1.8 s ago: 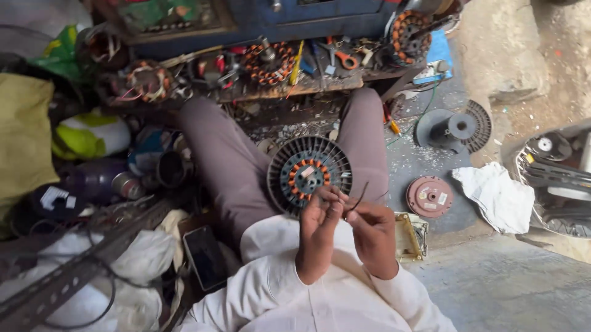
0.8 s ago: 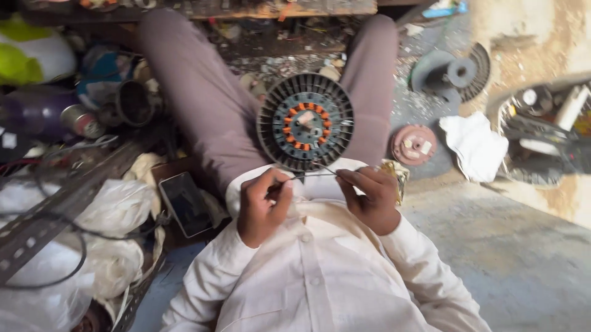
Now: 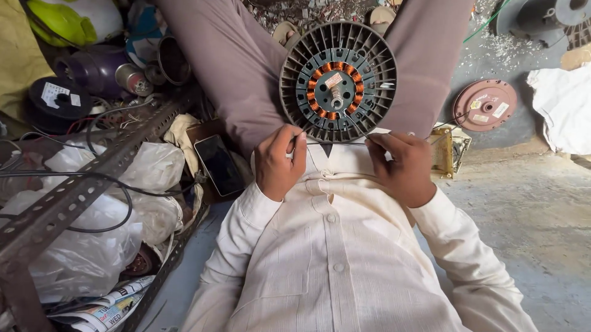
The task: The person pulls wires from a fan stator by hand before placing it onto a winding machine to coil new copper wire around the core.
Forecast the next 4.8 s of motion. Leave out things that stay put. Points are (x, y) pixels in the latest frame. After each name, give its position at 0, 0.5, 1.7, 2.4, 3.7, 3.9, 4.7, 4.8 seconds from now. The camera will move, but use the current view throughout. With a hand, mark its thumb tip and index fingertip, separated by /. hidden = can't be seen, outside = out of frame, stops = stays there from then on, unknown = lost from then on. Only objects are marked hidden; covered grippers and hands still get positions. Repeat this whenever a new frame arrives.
left hand: (302, 134)/(299, 137) (299, 136)/(296, 141) (298, 125)/(296, 130) stops
right hand: (371, 144)/(370, 139) (363, 147)/(362, 140) (362, 154)/(361, 145) (360, 155)/(361, 147) (365, 158)/(365, 150) (372, 157)/(373, 153) (368, 154)/(370, 147) (370, 153)/(371, 147)

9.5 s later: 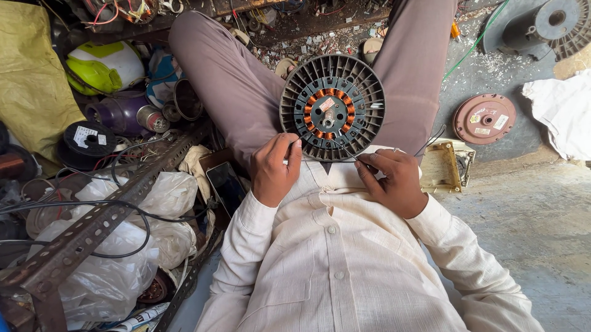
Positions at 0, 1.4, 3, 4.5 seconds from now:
thin black wire: (352, 160) (360, 159) (551, 106) hidden
copper-wound fan stator with shaft: (329, 113) (329, 113) (350, 117) (355, 128)
left hand: (298, 141)/(295, 140) (312, 162)/(319, 159) (349, 147)/(350, 110) (344, 155)/(326, 140)
right hand: (358, 165)/(358, 159) (373, 162)/(367, 157) outside (359, 141)/(364, 133)

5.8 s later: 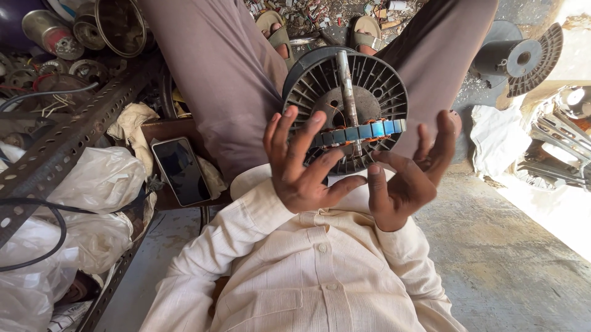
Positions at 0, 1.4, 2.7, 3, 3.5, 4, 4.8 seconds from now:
copper-wound fan stator with shaft: (356, 134) (351, 134) (352, 137) (347, 134) (345, 138) (344, 137) (348, 135)
left hand: (360, 180)/(342, 149) (356, 171)/(343, 154) (350, 166)/(345, 160) (350, 169)/(335, 158) (348, 161)/(335, 153) (351, 167)/(336, 155) (346, 170)/(341, 165)
right hand: (375, 164)/(374, 158) (368, 169)/(371, 160) (353, 162)/(358, 159) (365, 165)/(363, 162) (345, 167)/(336, 151) (347, 165)/(347, 156) (349, 161)/(353, 154)

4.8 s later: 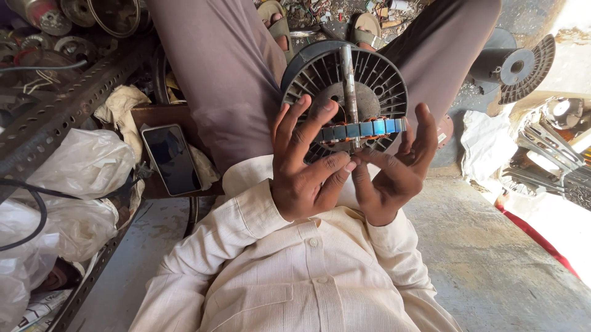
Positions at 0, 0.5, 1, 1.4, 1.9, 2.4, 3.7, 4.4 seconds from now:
copper-wound fan stator with shaft: (356, 130) (355, 128) (359, 132) (358, 129) (360, 126) (355, 110) (361, 122) (361, 123)
left hand: (352, 166)/(346, 160) (341, 157)/(342, 144) (341, 147)/(334, 150) (361, 155)/(346, 143) (353, 150)/(356, 143) (343, 138)/(340, 138) (350, 135)/(354, 131) (352, 140)/(360, 136)
right hand: (354, 156)/(359, 149) (356, 166)/(364, 149) (349, 155)/(364, 147) (354, 156)/(359, 151) (367, 155)/(369, 149) (362, 144)/(370, 135) (352, 142)/(375, 133) (370, 148)/(368, 147)

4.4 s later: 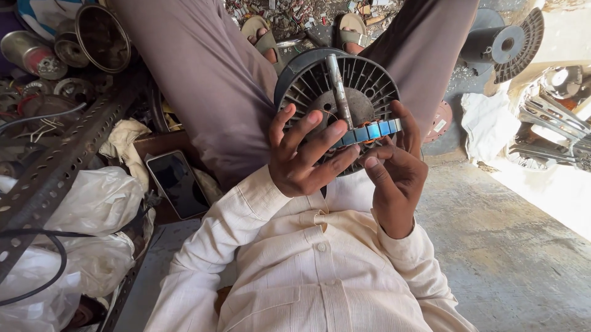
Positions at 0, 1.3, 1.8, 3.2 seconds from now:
left hand: (348, 153)/(355, 149) (352, 168)/(351, 162) (350, 178)/(343, 163) (361, 172)/(354, 168)
right hand: (366, 159)/(364, 158) (362, 161)/(364, 157) (368, 172)/(368, 163) (347, 168)/(354, 159)

